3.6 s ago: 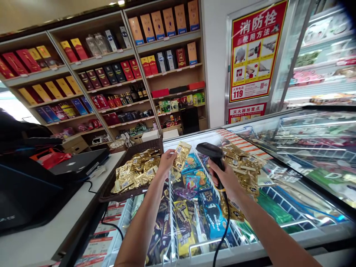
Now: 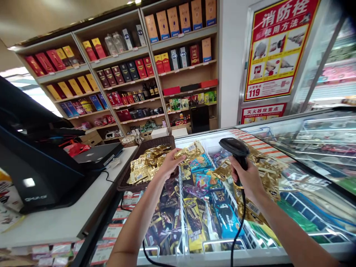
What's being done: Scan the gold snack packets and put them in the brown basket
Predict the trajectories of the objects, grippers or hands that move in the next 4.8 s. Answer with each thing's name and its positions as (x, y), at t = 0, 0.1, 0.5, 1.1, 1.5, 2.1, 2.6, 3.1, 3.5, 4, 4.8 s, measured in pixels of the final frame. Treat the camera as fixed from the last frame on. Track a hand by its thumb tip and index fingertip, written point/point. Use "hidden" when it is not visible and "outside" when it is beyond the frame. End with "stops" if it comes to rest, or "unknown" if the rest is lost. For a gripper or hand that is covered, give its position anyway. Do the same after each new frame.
black barcode scanner: (236, 150) (233, 150) (217, 159) (195, 141) (185, 141) (180, 147) (183, 148) (220, 127) (223, 124) (212, 132) (194, 139)
gold snack packet: (190, 153) (187, 149) (185, 152) (171, 149) (161, 148) (161, 148) (161, 150) hidden hidden hidden hidden
gold snack packet: hidden hidden hidden hidden hidden hidden hidden (224, 169) (224, 169) (210, 171) (167, 145)
left hand: (188, 156)/(185, 154) (187, 154)/(184, 152) (185, 156)/(182, 155) (172, 151)/(169, 149) (161, 151)/(159, 150) (162, 151)/(160, 151) (160, 152)/(157, 150) unknown
right hand: (228, 158)/(232, 164) (227, 158)/(230, 164) (215, 170)/(218, 174) (192, 155)/(195, 151) (180, 149)/(187, 151) (175, 154)/(183, 157) (180, 157)/(185, 156) (215, 138)/(222, 139) (218, 136)/(225, 136) (207, 143)/(213, 141) (189, 150)/(199, 154)

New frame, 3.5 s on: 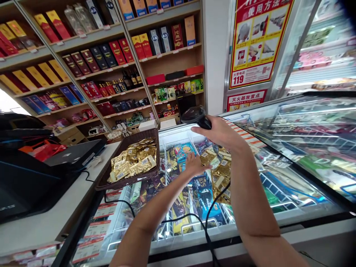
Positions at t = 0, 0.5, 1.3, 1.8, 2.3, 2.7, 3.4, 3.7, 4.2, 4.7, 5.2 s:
black barcode scanner: (197, 117) (186, 125) (167, 135) (167, 135) (168, 135) (170, 134) (190, 114) (186, 118) (183, 126) (172, 138) (177, 134)
gold snack packet: (207, 159) (191, 163) (146, 141) (146, 141) (147, 141) (140, 149) hidden hidden hidden hidden hidden
gold snack packet: hidden hidden hidden hidden hidden hidden hidden hidden (157, 146) (146, 146) (155, 145)
left hand: (212, 165)/(201, 158) (189, 172)/(187, 161) (145, 150)/(142, 142) (147, 151)/(144, 142) (147, 151)/(145, 143) (140, 155)/(137, 146) unknown
right hand: (193, 130)/(200, 129) (182, 138)/(189, 134) (160, 147)/(174, 149) (160, 148)/(173, 149) (162, 150)/(171, 149) (168, 147)/(175, 142) (186, 127)/(193, 125) (182, 132)/(188, 128) (177, 139)/(184, 136) (168, 155)/(177, 151) (171, 151)/(182, 149)

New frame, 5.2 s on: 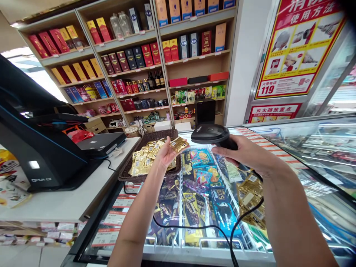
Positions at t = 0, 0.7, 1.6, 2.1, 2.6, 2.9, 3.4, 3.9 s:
black barcode scanner: (214, 136) (213, 136) (230, 126) (272, 112) (236, 121) (227, 123) (216, 133) (215, 137)
gold snack packet: hidden hidden hidden (253, 158) (229, 157) (202, 148) (173, 133) (173, 133)
left hand: (172, 138)/(180, 137) (185, 151)/(180, 145) unknown
right hand: (208, 153)/(215, 152) (208, 150)/(214, 151) (223, 139)/(233, 145) (258, 122)/(261, 123) (228, 133)/(235, 131) (221, 135)/(226, 136) (210, 146)/(217, 149) (210, 150)/(214, 152)

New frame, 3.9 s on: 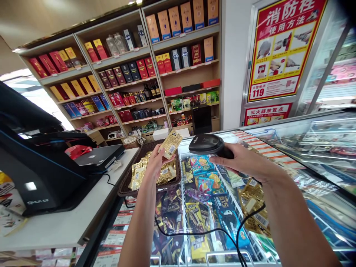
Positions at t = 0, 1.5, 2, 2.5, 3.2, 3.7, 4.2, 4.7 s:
black barcode scanner: (210, 146) (209, 142) (262, 121) (247, 125) (219, 136) (211, 143) (210, 145) (209, 145)
gold snack packet: hidden hidden (257, 157) (245, 160) (184, 150) (177, 151) stops
right hand: (207, 160)/(211, 160) (204, 153)/(213, 157) (253, 132)/(259, 130) (239, 137)/(248, 136) (213, 149)/(220, 153) (206, 157)/(216, 158) (206, 159)/(220, 162) (205, 159)/(214, 162)

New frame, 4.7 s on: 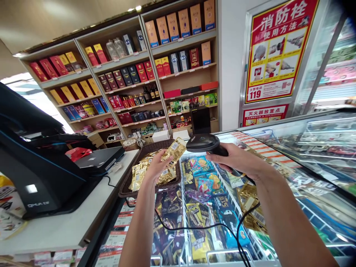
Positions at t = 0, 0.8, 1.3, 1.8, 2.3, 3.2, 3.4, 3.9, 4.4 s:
black barcode scanner: (207, 145) (224, 134) (285, 115) (265, 118) (223, 138) (205, 158) (206, 156) (206, 156) (209, 151)
gold snack packet: (175, 151) (161, 156) hidden hidden hidden hidden hidden hidden hidden
gold snack packet: hidden hidden hidden hidden (209, 171) (169, 157) (169, 155) (169, 155) (151, 157)
left hand: (176, 156)/(173, 155) (159, 156)/(155, 153) (245, 155)/(241, 154) unknown
right hand: (204, 158)/(212, 161) (219, 145)/(229, 148) (272, 125)/(278, 128) (256, 128)/(263, 129) (220, 151)/(222, 147) (207, 176)/(208, 168) (207, 174)/(207, 168) (207, 173)/(207, 167) (208, 168)/(211, 165)

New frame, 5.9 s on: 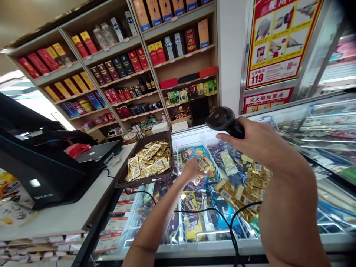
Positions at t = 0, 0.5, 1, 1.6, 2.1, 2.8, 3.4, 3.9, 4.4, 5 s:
black barcode scanner: (225, 122) (212, 129) (199, 137) (198, 139) (201, 137) (232, 118) (223, 122) (216, 123) (197, 133) (189, 139)
gold snack packet: (202, 169) (163, 151) (168, 144) (168, 143) (156, 147) hidden hidden hidden hidden hidden
gold snack packet: (226, 191) (226, 191) (226, 191) (226, 191) (226, 191) (226, 191) (222, 193) (171, 148) (158, 144) (159, 142)
left hand: (208, 177)/(202, 163) (161, 147)/(164, 145) (171, 152)/(166, 146) (169, 149)/(166, 145) (153, 153)/(152, 148) (195, 159)/(196, 153) (223, 194)/(223, 181) (167, 144)/(168, 143) (148, 142)/(151, 136) (148, 141)/(150, 135)

